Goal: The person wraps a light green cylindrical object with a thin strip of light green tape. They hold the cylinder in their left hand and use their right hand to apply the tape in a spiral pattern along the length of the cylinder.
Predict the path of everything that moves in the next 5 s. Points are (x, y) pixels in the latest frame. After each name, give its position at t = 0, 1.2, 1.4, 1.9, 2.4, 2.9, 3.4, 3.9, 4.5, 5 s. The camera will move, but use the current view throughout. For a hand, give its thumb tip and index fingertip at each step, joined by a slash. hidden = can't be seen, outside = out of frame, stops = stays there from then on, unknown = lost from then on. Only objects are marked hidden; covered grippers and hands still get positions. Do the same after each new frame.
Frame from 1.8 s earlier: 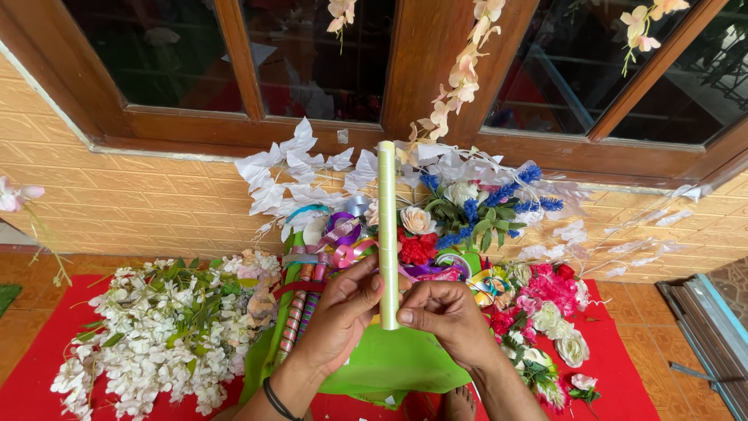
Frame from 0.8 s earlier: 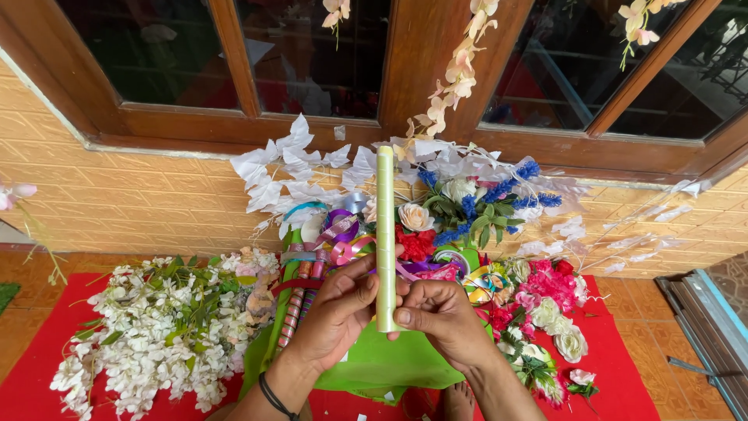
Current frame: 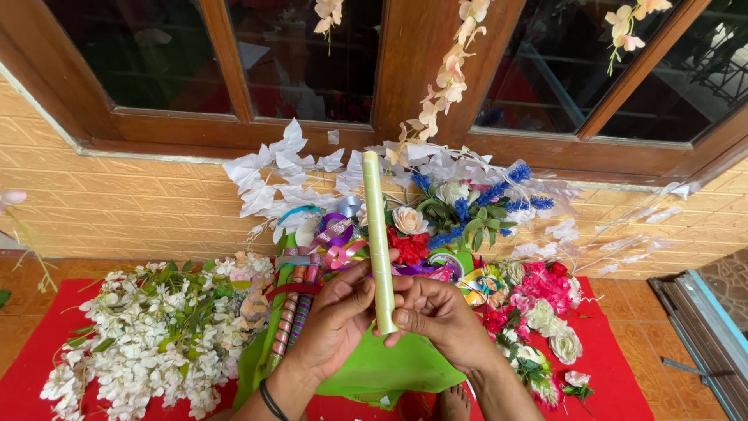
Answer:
light green ribbon-wrapped cylinder: (379, 242) (365, 232) (361, 230) (350, 228) stops
thin light green ribbon strip: hidden (362, 321) (365, 343) (376, 339) (407, 327) (390, 322) (384, 313) (396, 331) (405, 332) (406, 329)
left hand: (376, 284)/(395, 255) (382, 284)/(384, 249) (379, 282)/(377, 247) (376, 282)/(371, 243) (378, 281)/(372, 248) (379, 280)/(368, 256) (381, 280)/(369, 258) (380, 281)/(367, 257) (381, 284)/(370, 254) (385, 289)/(370, 252)
right hand: (393, 319)/(392, 318) (386, 311)/(393, 313) (403, 287)/(392, 299) (392, 304)/(387, 296) (392, 301)/(398, 300) (380, 311)/(387, 293) (376, 307)/(380, 302) (378, 302)/(383, 304) (382, 299)/(386, 304) (388, 296)/(393, 299)

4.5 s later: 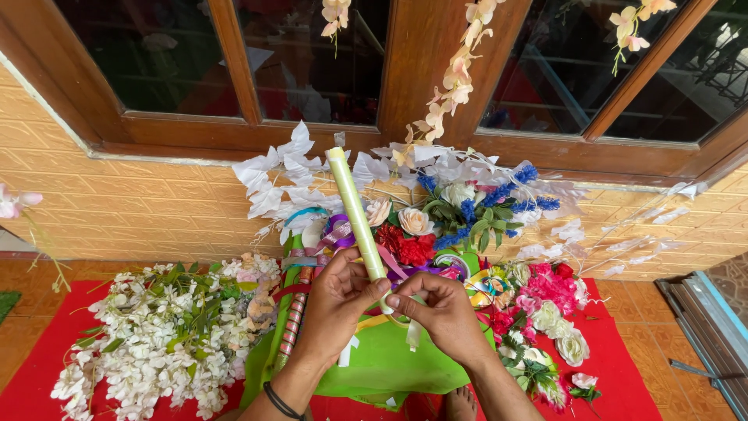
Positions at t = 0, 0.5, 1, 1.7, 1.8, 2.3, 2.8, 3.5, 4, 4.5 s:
light green ribbon-wrapped cylinder: (361, 230) (362, 229) (365, 230) (352, 234) (342, 242) (346, 241) (350, 245) (354, 246) (355, 243) (366, 231)
left hand: (389, 284)/(378, 254) (393, 289)/(378, 252) (391, 289)/(376, 249) (373, 271)/(372, 241) (366, 264)/(359, 236) (371, 276)/(366, 240) (373, 277)/(368, 240) (368, 273)/(369, 234) (361, 268)/(366, 231) (388, 285)/(383, 245)
right hand: (390, 299)/(394, 304) (395, 296)/(400, 299) (398, 295)/(399, 298) (392, 295)/(397, 297) (386, 300)/(392, 301) (391, 306)/(394, 308) (393, 311)/(398, 311) (399, 314)/(402, 314) (390, 315)/(399, 315) (393, 307)/(396, 309)

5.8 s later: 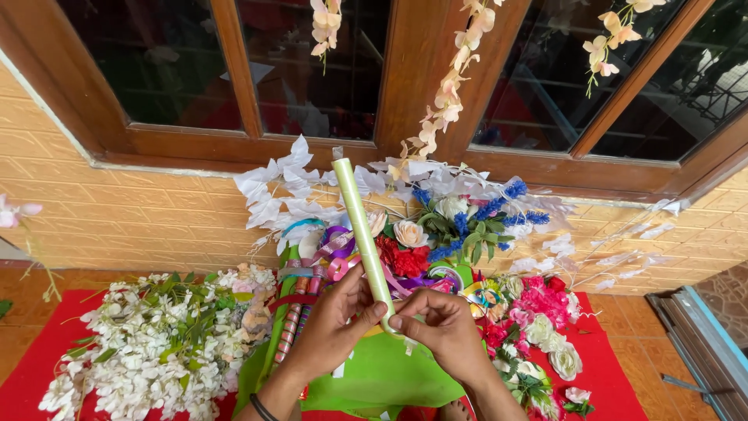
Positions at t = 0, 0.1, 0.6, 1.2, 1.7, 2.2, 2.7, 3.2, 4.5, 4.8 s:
light green ribbon-wrapped cylinder: (366, 243) (363, 242) (357, 246) (348, 245) (346, 245) (345, 248) (347, 249) (306, 230) (302, 261) (309, 287)
thin light green ribbon strip: (409, 344) (412, 348) (407, 345) (406, 345) (404, 350) (401, 349) (390, 341) (375, 304) (395, 290) (409, 281)
left hand: (389, 306)/(390, 267) (393, 316)/(384, 258) (385, 317)/(379, 258) (381, 323)/(371, 256) (384, 336)/(368, 255) (380, 338)/(370, 260) (377, 341)/(372, 270) (361, 305)/(324, 236) (390, 312)/(350, 258) (395, 309)/(360, 257)
right hand: (391, 322)/(398, 321) (392, 322)/(400, 325) (392, 323)/(394, 320) (390, 324)/(393, 321) (389, 331)/(393, 327) (387, 332)/(391, 329) (394, 333)/(390, 327) (399, 315)/(395, 315) (396, 297)/(400, 314) (403, 290)/(404, 310)

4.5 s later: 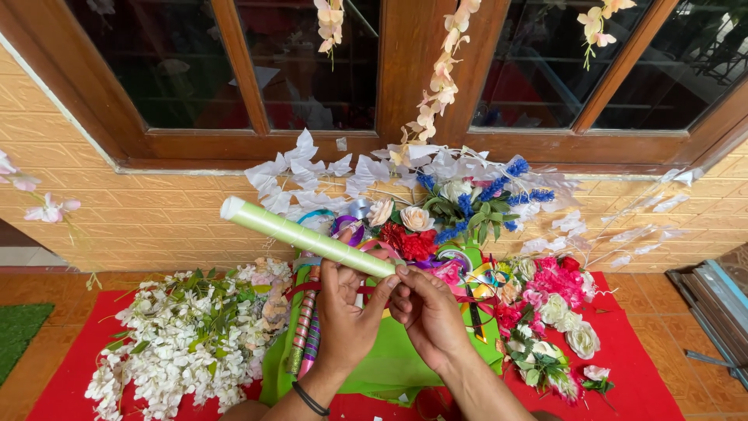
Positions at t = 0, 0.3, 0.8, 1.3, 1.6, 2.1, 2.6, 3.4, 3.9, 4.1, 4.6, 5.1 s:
light green ribbon-wrapped cylinder: (310, 240) (318, 264) (365, 303) (359, 311) (356, 315) (356, 315) (354, 316) (355, 318) (347, 322) (345, 322) (349, 318) (341, 318)
thin light green ribbon strip: (399, 264) (412, 255) (421, 265) (411, 265) (412, 264) (411, 263) (410, 264) (404, 268) (405, 272) (405, 268) (410, 266) (401, 270)
left hand: (393, 281)/(353, 234) (398, 279)/(364, 235) (409, 297)/(403, 261) (404, 293)/(401, 287) (408, 296)/(401, 284) (405, 292)/(403, 279) (407, 294)/(404, 277) (407, 295)/(397, 297) (403, 297)/(392, 297) (401, 295)/(391, 292) (406, 297)/(395, 289) (399, 294)/(387, 290)
right hand: (400, 270)/(404, 286) (406, 264)/(408, 282) (419, 272)/(423, 284) (409, 275)/(414, 290) (410, 272)/(411, 289) (409, 271)/(415, 289) (409, 269)/(422, 291) (406, 278)/(410, 295) (404, 282)/(406, 292) (404, 280)/(406, 291) (406, 276)/(410, 292) (404, 281)/(404, 290)

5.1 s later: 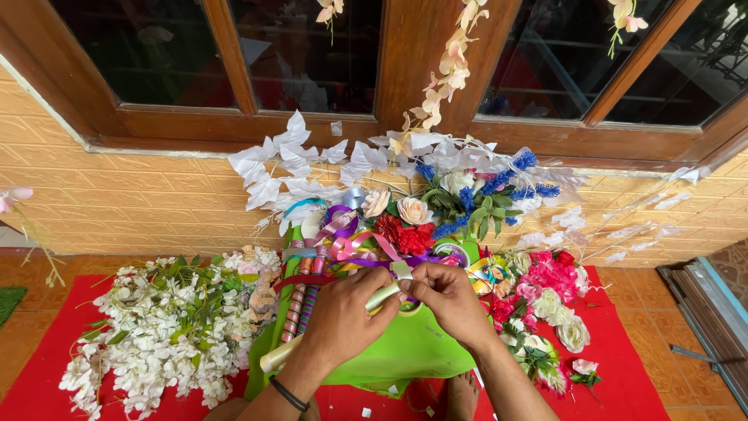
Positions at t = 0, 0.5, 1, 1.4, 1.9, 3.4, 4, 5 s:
light green ribbon-wrapped cylinder: (335, 322) (339, 322) (340, 320) (331, 321) (332, 322) (348, 332) (348, 330) (335, 319)
left hand: (398, 297)/(386, 293) (402, 299)/(388, 295) (398, 290)/(381, 293) (390, 287)/(374, 288) (396, 296)/(383, 291) (384, 271)/(380, 268) (380, 267)/(372, 266) (400, 298)/(396, 287)
right hand: (404, 282)/(404, 292) (403, 281)/(409, 297) (417, 266)/(411, 269) (399, 281)/(398, 280) (402, 281)/(404, 270) (411, 271)/(412, 265) (406, 275)/(409, 270) (404, 291)/(402, 300)

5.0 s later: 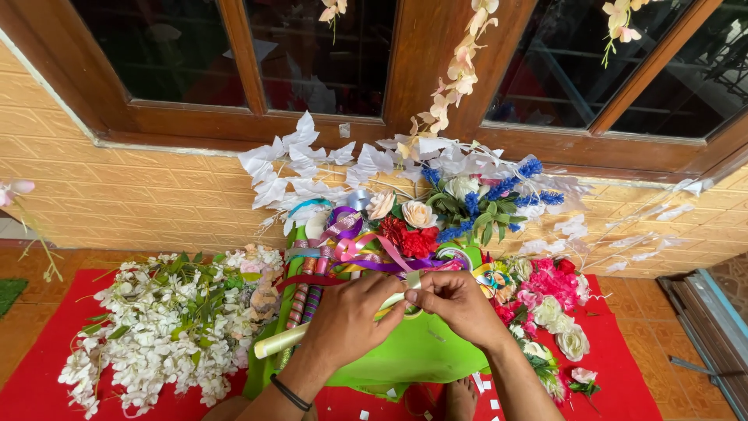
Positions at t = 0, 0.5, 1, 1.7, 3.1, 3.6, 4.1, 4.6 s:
light green ribbon-wrapped cylinder: (339, 320) (338, 318) (337, 320) (367, 284) (346, 250) (348, 251) (328, 263) (313, 251)
thin light green ribbon strip: (413, 280) (411, 277) (412, 275) (433, 257) (432, 259) (435, 257) (420, 266) (414, 266)
left hand: (403, 301)/(400, 290) (402, 301)/(400, 286) (403, 300)/(399, 286) (413, 295)/(404, 268) (365, 261)/(369, 243) (367, 265)/(371, 242) (406, 289)/(371, 235) (400, 286)/(369, 242)
right hand: (407, 294)/(405, 303) (405, 290)/(407, 302) (405, 290)/(403, 298) (426, 271)/(425, 280) (430, 265)/(434, 277) (433, 264)/(435, 274) (416, 273)/(415, 280) (406, 275)/(415, 298)

